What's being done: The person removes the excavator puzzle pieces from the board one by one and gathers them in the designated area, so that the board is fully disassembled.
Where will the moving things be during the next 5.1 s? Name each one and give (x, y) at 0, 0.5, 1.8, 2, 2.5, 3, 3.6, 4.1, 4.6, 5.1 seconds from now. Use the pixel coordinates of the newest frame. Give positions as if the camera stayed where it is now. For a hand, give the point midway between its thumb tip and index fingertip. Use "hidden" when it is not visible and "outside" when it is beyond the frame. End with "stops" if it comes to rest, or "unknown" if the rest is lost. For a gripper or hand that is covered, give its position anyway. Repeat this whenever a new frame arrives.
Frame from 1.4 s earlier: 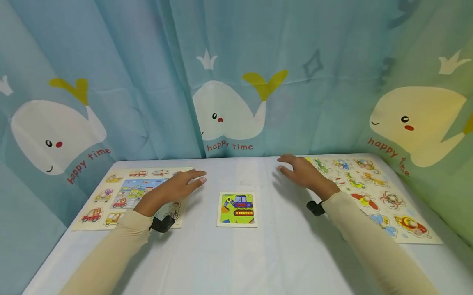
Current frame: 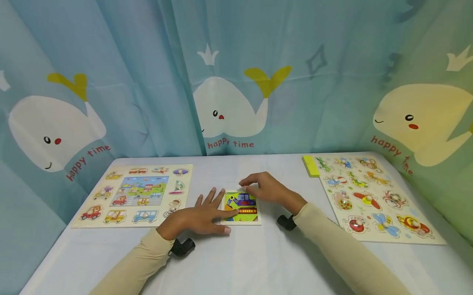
green puzzle piece with excavator arm joint: (232, 197) (232, 197) (232, 197) (232, 197) (232, 197) (232, 197) (229, 195) (234, 192) (248, 186) (263, 186)
right hand: (250, 187) (245, 194) (240, 195) (240, 195) (242, 197) (240, 196) (235, 196) (240, 188) (256, 181) (270, 182)

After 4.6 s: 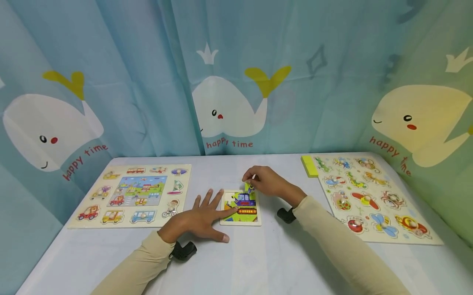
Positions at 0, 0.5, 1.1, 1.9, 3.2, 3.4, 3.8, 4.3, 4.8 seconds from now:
green puzzle piece with excavator arm joint: (247, 186) (262, 186) (268, 190) stops
right hand: (255, 181) (269, 182) (274, 186) (274, 180) (248, 194) (248, 195) (247, 194) (247, 193) (250, 190)

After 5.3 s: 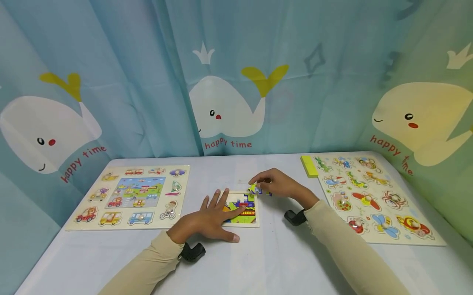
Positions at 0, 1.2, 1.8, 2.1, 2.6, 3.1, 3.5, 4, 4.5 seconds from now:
green puzzle piece with blue cab window: (254, 189) (282, 189) stops
right hand: (263, 185) (292, 185) (292, 185) (291, 185) (281, 180) (263, 189) (259, 195) stops

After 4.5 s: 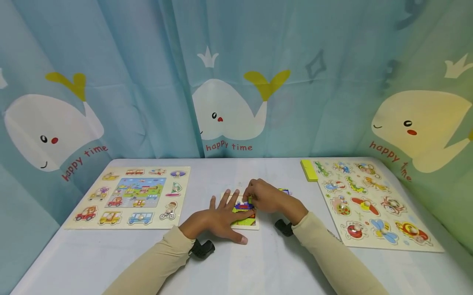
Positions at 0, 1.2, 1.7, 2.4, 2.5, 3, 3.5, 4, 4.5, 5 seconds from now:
green corner puzzle piece with cab rear: (250, 200) (259, 193) (281, 187) (296, 191) stops
right hand: (258, 201) (267, 191) (288, 184) (305, 187) (306, 189) (305, 191) (305, 192) (306, 189) (286, 182) (270, 189)

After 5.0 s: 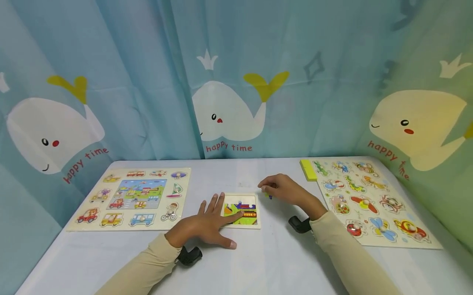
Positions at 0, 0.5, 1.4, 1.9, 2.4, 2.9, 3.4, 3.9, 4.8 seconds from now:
green puzzle piece with orange bucket: (228, 210) (228, 210) (229, 208) (229, 207) (234, 199) (247, 197) (258, 198) (270, 204) (272, 205)
right hand: (270, 189) (252, 193) (238, 202) (236, 204) (242, 193) (256, 192) (267, 194) (278, 201) (281, 198)

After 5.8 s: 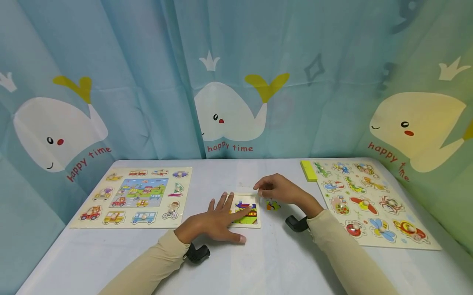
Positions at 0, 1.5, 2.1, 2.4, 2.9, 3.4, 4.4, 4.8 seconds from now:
purple and red excavator body puzzle piece: (242, 206) (241, 204) (249, 198) (258, 199) (276, 200) (286, 202) stops
right hand: (267, 192) (249, 200) (257, 191) (266, 192) (284, 192) (293, 197) (294, 194) (284, 192)

